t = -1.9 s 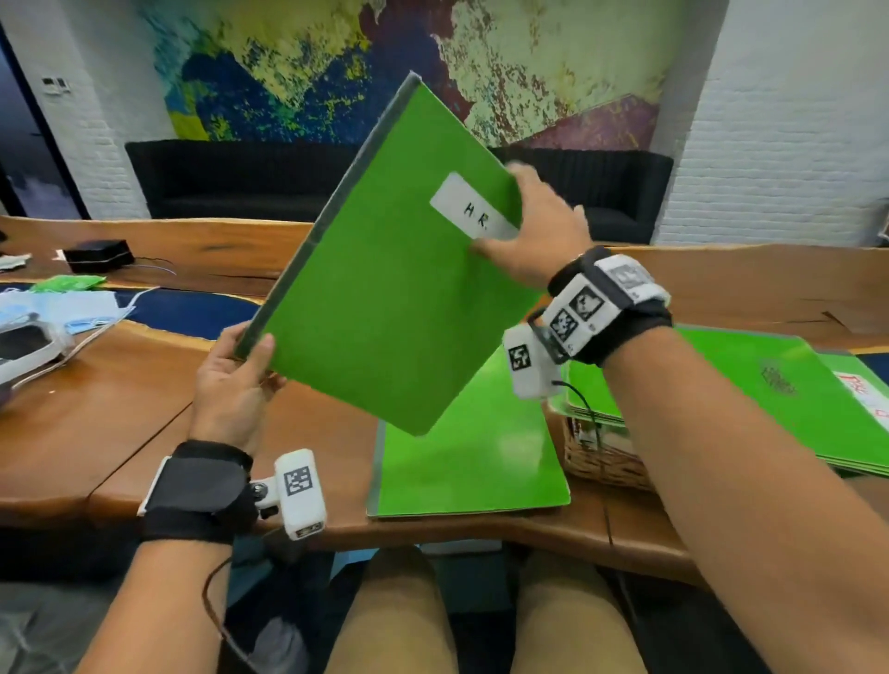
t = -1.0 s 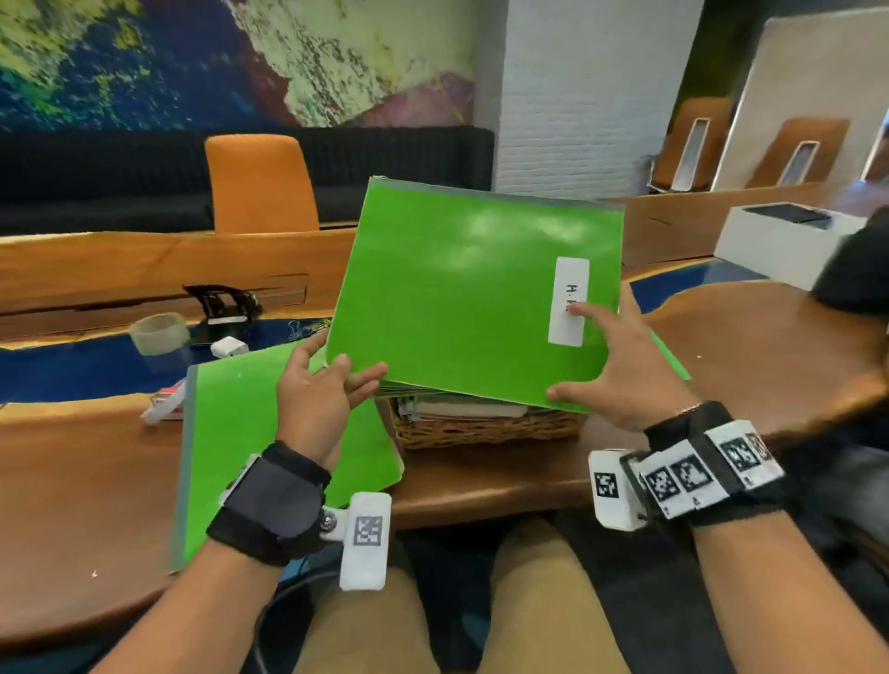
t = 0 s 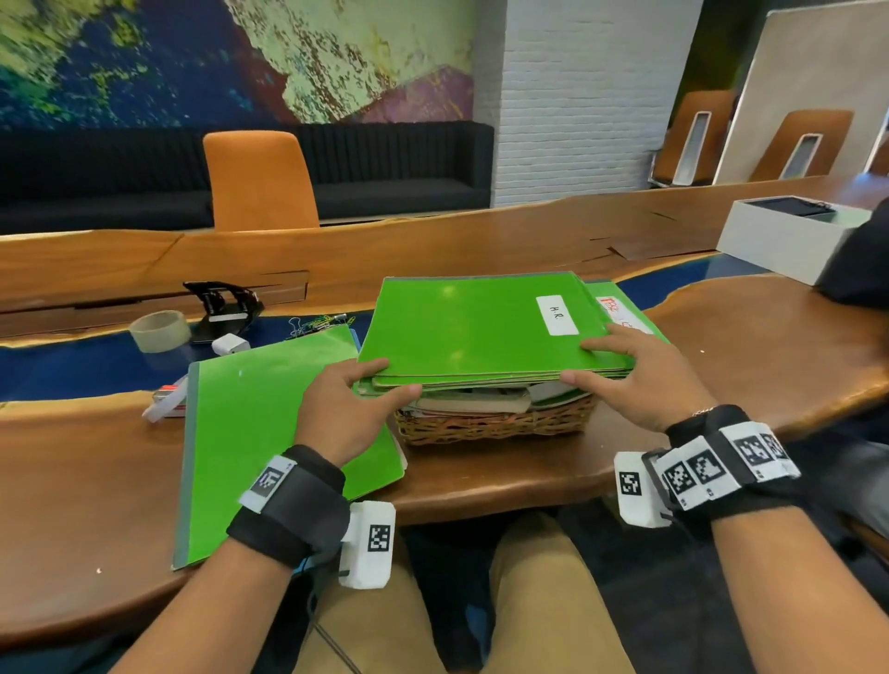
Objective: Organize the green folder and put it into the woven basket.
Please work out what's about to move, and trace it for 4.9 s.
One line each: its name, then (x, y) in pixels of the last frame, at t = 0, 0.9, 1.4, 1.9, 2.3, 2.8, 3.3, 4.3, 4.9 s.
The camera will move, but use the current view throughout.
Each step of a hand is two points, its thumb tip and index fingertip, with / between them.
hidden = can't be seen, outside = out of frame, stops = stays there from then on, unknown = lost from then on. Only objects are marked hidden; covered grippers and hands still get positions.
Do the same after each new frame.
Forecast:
plain green folder: (275, 424) (275, 424) (281, 426) (272, 424) (178, 387) (261, 301) (321, 249) (492, 326) (479, 328)
left hand: (419, 383)/(391, 358) (338, 359)/(338, 359) (207, 471)/(197, 480) (194, 474)/(181, 470) (58, 451)/(43, 420) (171, 418)/(163, 421) (257, 390)/(243, 365) (429, 391)/(392, 344) (371, 339)/(362, 326)
right hand: (563, 379)/(579, 344) (459, 363)/(473, 350) (296, 514)/(299, 475) (298, 541)/(299, 479) (284, 433)/(313, 370) (304, 362)/(313, 340) (390, 331)/(440, 288) (553, 359)/(588, 346) (519, 356)/(546, 344)

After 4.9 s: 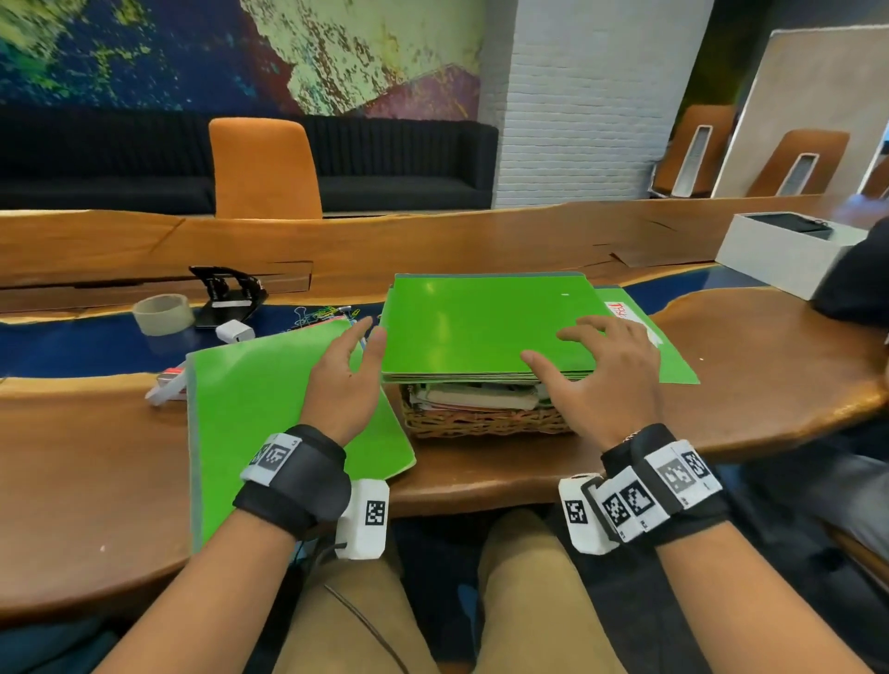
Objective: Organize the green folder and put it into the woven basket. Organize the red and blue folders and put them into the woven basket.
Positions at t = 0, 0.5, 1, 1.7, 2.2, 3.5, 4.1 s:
plain green folder: (278, 414) (278, 414) (265, 420) (190, 335) (337, 240) (498, 320) (502, 320)
left hand: (382, 331)/(372, 317) (216, 451)/(201, 429) (199, 446)/(187, 444) (80, 392)/(71, 361) (272, 382)/(255, 346) (426, 377)/(394, 342) (416, 374)/(388, 341)
right hand: (528, 353)/(554, 342) (293, 458)/(301, 429) (306, 544)/(303, 480) (267, 309)/(290, 277) (394, 274)/(395, 266) (554, 370)/(587, 341) (562, 372)/(595, 354)

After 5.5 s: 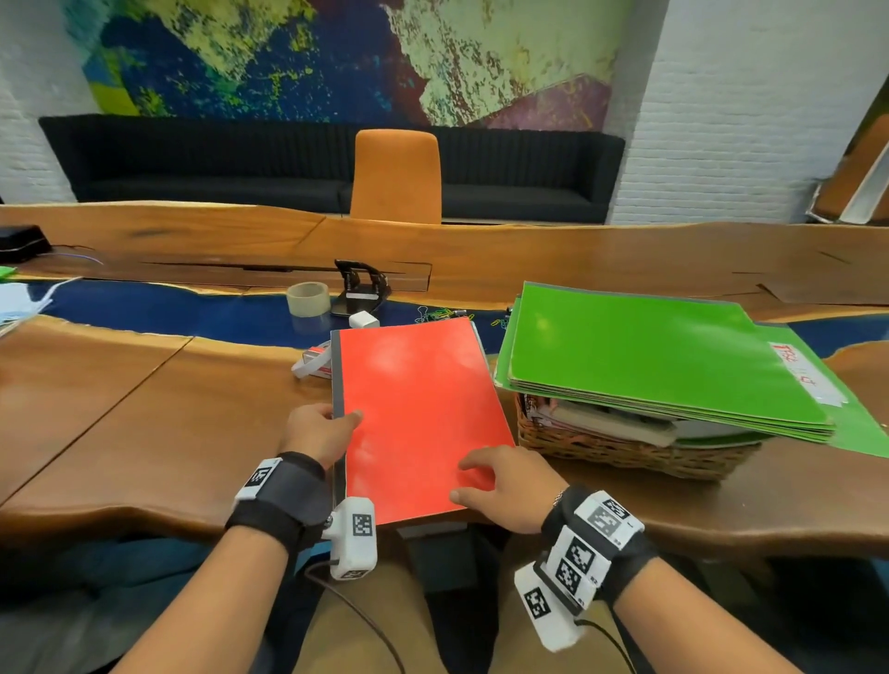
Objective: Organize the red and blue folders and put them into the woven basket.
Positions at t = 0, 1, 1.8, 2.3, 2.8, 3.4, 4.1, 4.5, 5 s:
red folder: (417, 414) (327, 310) (525, 232) (662, 311) (699, 346) (680, 351) stops
worn blue folder labeled ADMIN: hidden (429, 416) (429, 416) (429, 416) (429, 416) (429, 416) (418, 418) (415, 414) (365, 339)
left hand: (358, 408)/(355, 412) (265, 343)/(264, 335) (422, 350)/(388, 310) (516, 349)/(497, 318) (573, 391)/(528, 345) (522, 346)/(505, 328) (350, 449)/(342, 444) (346, 423)/(343, 426) (280, 379)/(292, 365)
right hand: (449, 490)/(458, 462) (418, 453)/(416, 411) (547, 263)/(543, 290) (755, 354)/(758, 343) (746, 392)/(764, 399) (680, 376)/(702, 362) (429, 485)/(438, 452) (430, 530)/(430, 465) (405, 391)/(413, 344)

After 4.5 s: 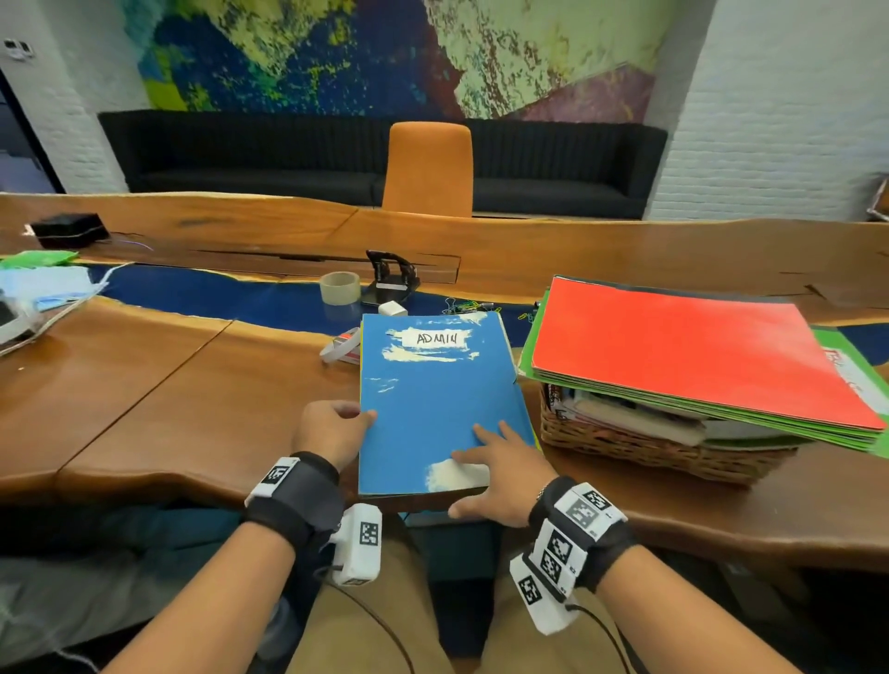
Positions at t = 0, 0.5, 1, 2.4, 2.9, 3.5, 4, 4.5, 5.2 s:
worn blue folder labeled ADMIN: (439, 400) (393, 325) (431, 327) (678, 344) (671, 341) (684, 346) stops
blue folder labeled TASK LIST: hidden (502, 409) (502, 409) (502, 409) (502, 409) (502, 409) (426, 401) (427, 398) (382, 332)
left hand: (373, 406)/(370, 409) (312, 361)/(324, 348) (317, 330)/(308, 304) (595, 384)/(549, 331) (570, 346)/(550, 309) (384, 392)/(368, 384) (375, 410)/(370, 426) (374, 388)/(375, 398) (304, 349)/(305, 349)
right hand: (449, 513)/(452, 451) (431, 377)/(439, 331) (515, 274)/(518, 285) (749, 412)/(796, 372) (705, 368)/(742, 335) (455, 367)/(459, 349) (447, 434)/(477, 403) (441, 441)/(471, 416) (435, 332)/(462, 305)

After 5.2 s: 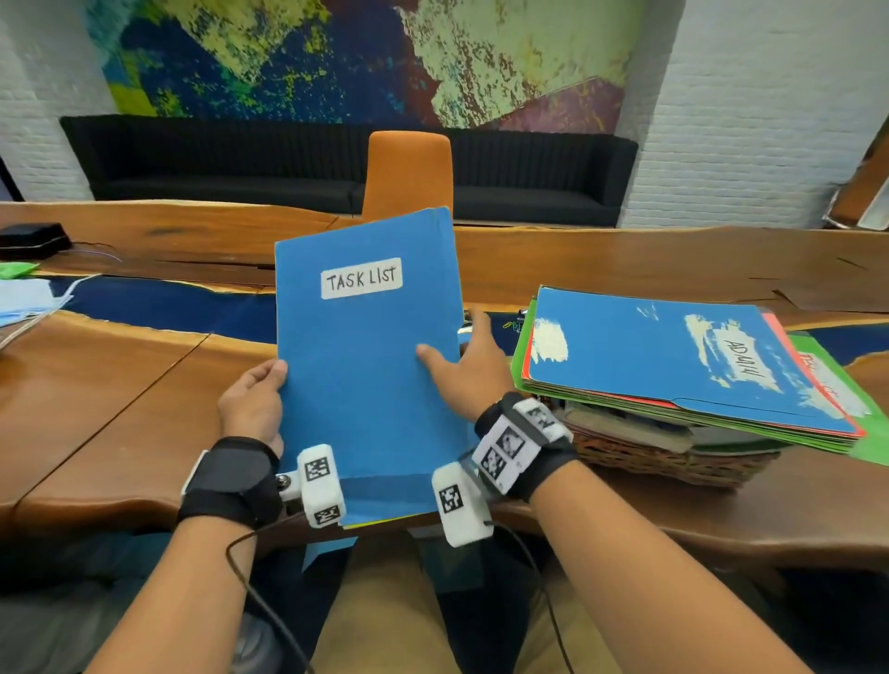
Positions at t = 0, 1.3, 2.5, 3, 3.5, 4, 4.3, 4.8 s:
blue folder labeled TASK LIST: (372, 347) (668, 328) (663, 350) stops
worn blue folder labeled Admin: (392, 497) (392, 497) (392, 497) (413, 425) (413, 413) (417, 420) stops
left hand: (288, 365)/(288, 365) (553, 369)/(524, 318) (393, 385)/(371, 377) (371, 409)/(365, 414) (346, 392)/(343, 398) (349, 391)/(340, 383) (354, 391)/(338, 382) (358, 396)/(340, 387)
right hand: (424, 345)/(450, 317) (806, 347)/(798, 334) (425, 412)/(434, 388) (448, 435)/(479, 394) (450, 433)/(477, 397) (445, 439)/(475, 403) stops

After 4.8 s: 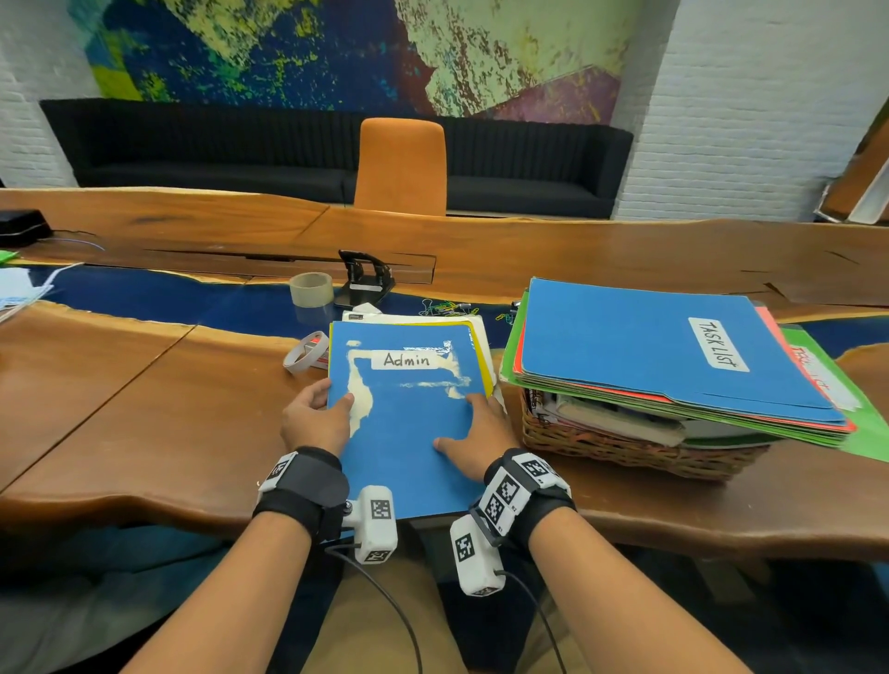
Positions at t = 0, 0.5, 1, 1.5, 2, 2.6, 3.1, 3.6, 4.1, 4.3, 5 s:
worn blue folder labeled Admin: (407, 416) (408, 418) (404, 419) (399, 412) (339, 344) (423, 247) (541, 267) (661, 337) (657, 345) (658, 344) (666, 342)
left hand: (348, 389)/(329, 380) (354, 385)/(338, 387) (359, 393)/(330, 380) (352, 383)/(355, 387) (265, 334)/(277, 335) (406, 355)/(399, 331) (427, 328)/(438, 289) (570, 347)/(538, 317) (605, 389)/(532, 331) (603, 376)/(539, 330) (527, 333)/(517, 320)
right hand: (435, 436)/(464, 401) (434, 435)/(466, 397) (431, 438)/(463, 400) (426, 440)/(460, 401) (414, 337)/(432, 318) (482, 277)/(504, 270) (695, 259)/(721, 232) (783, 334)/(802, 332) (758, 377)/(780, 374) (766, 380)/(786, 378) (672, 328)/(677, 328)

